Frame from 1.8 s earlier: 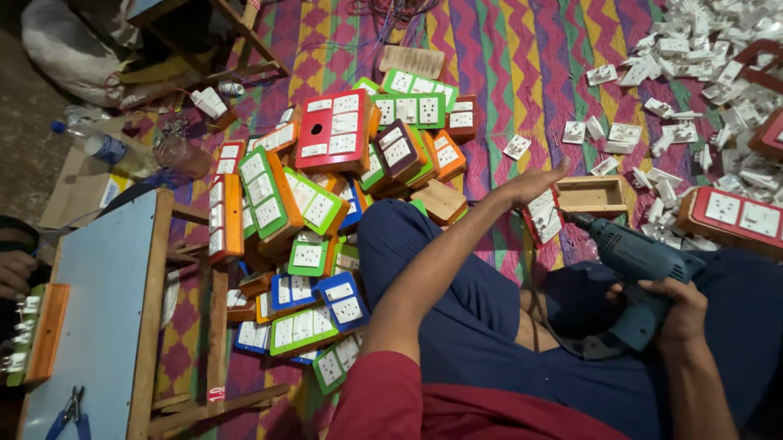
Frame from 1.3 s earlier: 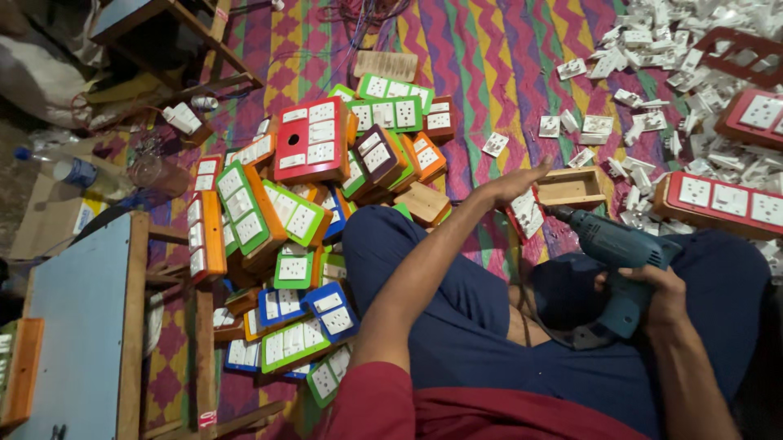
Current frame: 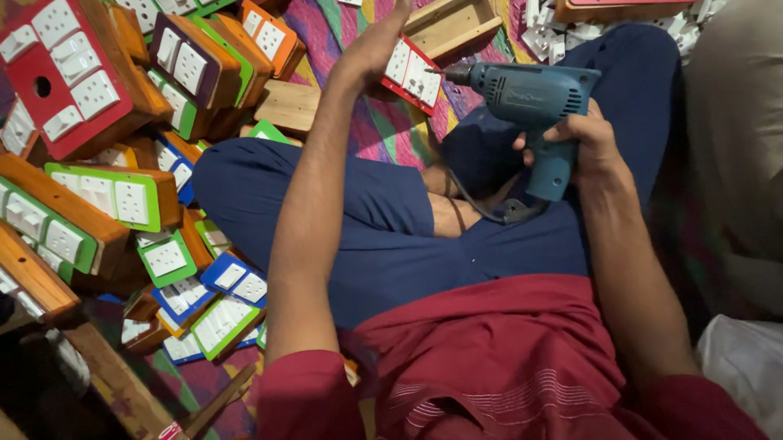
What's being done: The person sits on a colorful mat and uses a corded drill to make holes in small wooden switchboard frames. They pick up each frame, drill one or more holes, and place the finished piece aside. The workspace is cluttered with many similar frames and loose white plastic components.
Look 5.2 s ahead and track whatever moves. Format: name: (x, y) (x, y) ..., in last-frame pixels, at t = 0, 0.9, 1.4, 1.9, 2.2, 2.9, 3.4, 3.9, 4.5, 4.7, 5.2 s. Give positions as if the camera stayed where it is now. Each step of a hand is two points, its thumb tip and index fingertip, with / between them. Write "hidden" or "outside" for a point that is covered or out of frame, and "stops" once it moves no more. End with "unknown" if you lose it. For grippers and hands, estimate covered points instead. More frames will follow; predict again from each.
teal corded drill: (536, 97) (526, 102) (525, 99) (520, 100) (513, 102) (511, 105) (513, 105) (544, 90) (542, 85) (541, 83) (536, 82)
left hand: outside/(424, 42) (397, 0)/(408, 44) (400, 4)/(408, 52) (402, 10)/(407, 54) (403, 14)/(406, 58) (412, 23)/(415, 65) (408, 21)/(419, 60) (408, 20)/(428, 57) stops
right hand: (557, 132)/(527, 95) (551, 137)/(516, 101) (550, 136)/(517, 102) (545, 132)/(514, 103) (532, 137)/(506, 108) (525, 140)/(497, 114) (535, 140)/(505, 110) (563, 124)/(532, 98) (561, 119)/(527, 98) (561, 115)/(529, 97) (556, 110)/(528, 95)

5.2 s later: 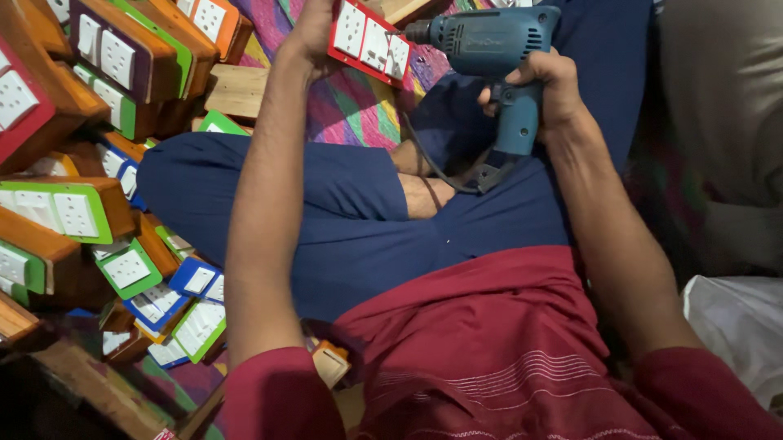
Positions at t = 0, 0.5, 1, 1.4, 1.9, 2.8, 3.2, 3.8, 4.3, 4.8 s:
teal corded drill: (499, 40) (502, 40) (502, 61) (498, 64) (497, 64) (489, 66) (490, 66) (488, 65) (487, 67) (486, 71)
left hand: outside/(380, 17) outside/(385, 17) outside/(381, 24) (358, 0)/(379, 32) (356, 3)/(379, 34) (356, 15)/(377, 40) (355, 15)/(378, 41) (348, 12)/(379, 39) (347, 9)/(377, 38) (337, 4)/(369, 30)
right hand: (522, 71)/(492, 55) (523, 70)/(492, 57) (531, 93)/(495, 65) (524, 97)/(490, 73) (525, 97)/(490, 73) (516, 96)/(484, 78) (516, 95)/(483, 81) (513, 94)/(480, 77) (509, 98)/(480, 79) (508, 101)/(479, 80)

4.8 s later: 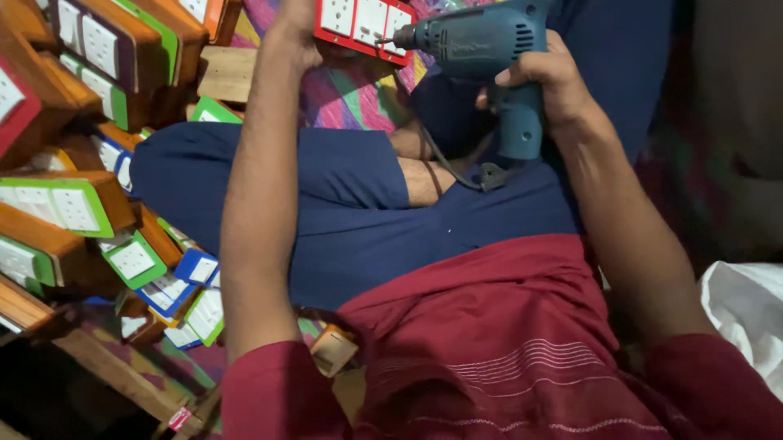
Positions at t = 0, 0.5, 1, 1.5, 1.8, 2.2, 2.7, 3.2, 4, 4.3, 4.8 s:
teal corded drill: (488, 43) (526, 29) (526, 25) outside outside (534, 10) (535, 5) (540, 8) (540, 8) outside outside
red faceplate with white sockets: (365, 22) (374, 18) (368, 84) (374, 12) outside outside outside stops
left hand: outside outside (384, 69)/(404, 54) outside outside outside outside outside outside outside outside
right hand: (512, 76)/(481, 53) (544, 65)/(519, 47) (545, 63)/(515, 41) (591, 48)/(541, 16) (603, 52)/(556, 7) (553, 72)/(517, 26) (551, 66)/(517, 23) (555, 69)/(521, 24) (555, 70)/(526, 20) (539, 51)/(511, 6) (535, 44)/(508, 7)

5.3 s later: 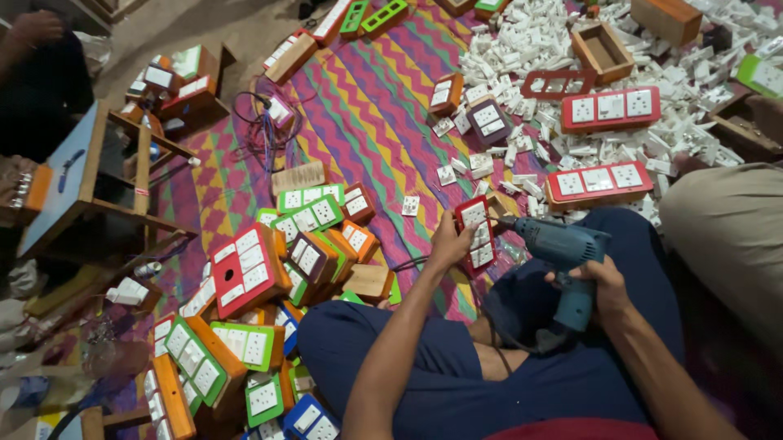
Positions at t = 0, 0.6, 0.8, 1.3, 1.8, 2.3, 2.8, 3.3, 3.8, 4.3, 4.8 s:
teal corded drill: (562, 243) (565, 254) (567, 255) (567, 255) (567, 254) (568, 256) (569, 257) (569, 252) (553, 263) (523, 244) (523, 244)
red faceplate with white sockets: (476, 235) (485, 236) (486, 237) (486, 237) (487, 235) (490, 234) (490, 237) (470, 247) (471, 257) (516, 302) (519, 306)
left hand: (476, 224)/(465, 210) (483, 228)/(471, 217) (486, 229)/(470, 215) (488, 229)/(472, 220) (489, 228)/(474, 221) (490, 228)/(477, 219) (489, 230)/(478, 221) (471, 222)/(461, 209) (452, 207)/(473, 210) (502, 230)/(533, 270) (513, 234)/(526, 284)
right hand: (578, 271)/(556, 250) (585, 287)/(558, 255) (587, 288)/(559, 256) (588, 287)/(560, 256) (587, 286)/(559, 256) (585, 291)/(559, 261) (585, 291)/(560, 257) (585, 283)/(561, 257) (558, 279)/(574, 277) (527, 288)/(533, 259) (526, 290)/(534, 265)

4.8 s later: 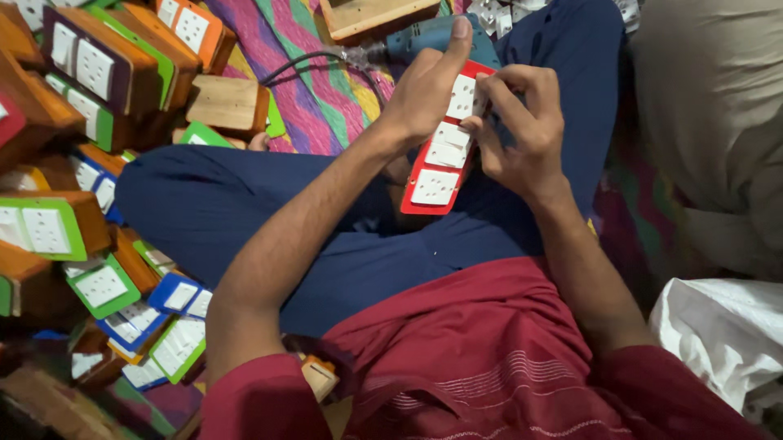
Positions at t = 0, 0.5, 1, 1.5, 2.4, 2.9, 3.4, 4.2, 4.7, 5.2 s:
red faceplate with white sockets: (449, 142) (454, 114) (442, 98) (423, 78) (421, 95) (431, 69) outside outside outside (198, 67)
open wooden box frame: (377, 12) (377, 12) (377, 12) (377, 12) (377, 12) (377, 12) (377, 12) (415, 7) hidden hidden
left hand: (459, 26)/(459, 108) (432, 10)/(455, 33) outside/(421, 19) outside/(424, 4) outside/(424, 9) (446, 14)/outside (393, 13)/outside (402, 30)/outside (419, 17)/outside unknown
right hand: (460, 119)/(481, 82) (463, 116)/(478, 89) (431, 177)/(455, 92) (426, 167)/(446, 103) (422, 181)/(433, 94) (422, 147)/(440, 80) (464, 119)/(480, 87) (479, 112)/(486, 101) (487, 96)/(487, 97) (516, 70)/(509, 77)

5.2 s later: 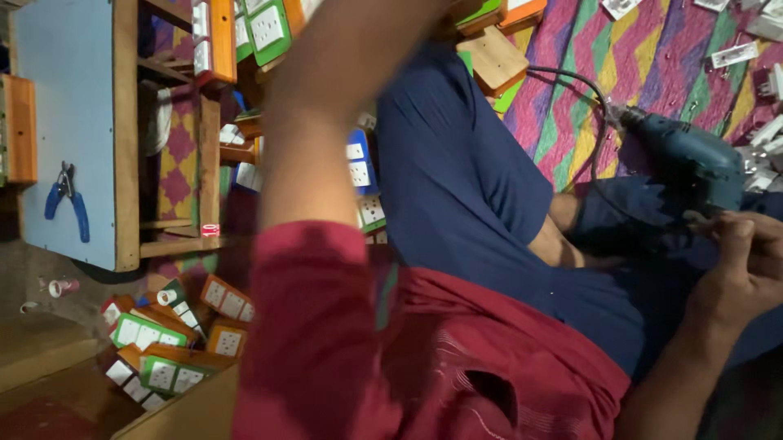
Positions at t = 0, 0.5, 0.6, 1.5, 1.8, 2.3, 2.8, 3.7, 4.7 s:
teal corded drill: (688, 152) (688, 152) (688, 152) (703, 154) (680, 155) (716, 176) (682, 140) (776, 252) outside
red faceplate with white sockets: (497, 22) outside outside outside stops
wooden switchboard with red top: outside outside outside outside outside outside outside (661, 46) (683, 87)
right hand: (741, 229)/(727, 229) (729, 221)/(722, 223) (727, 224)/(720, 223) (682, 200)/(710, 201) (739, 169)/(725, 188) (710, 171)/(698, 177) (718, 129)/(685, 142) (704, 290)/(701, 241) (760, 276)/(735, 228)

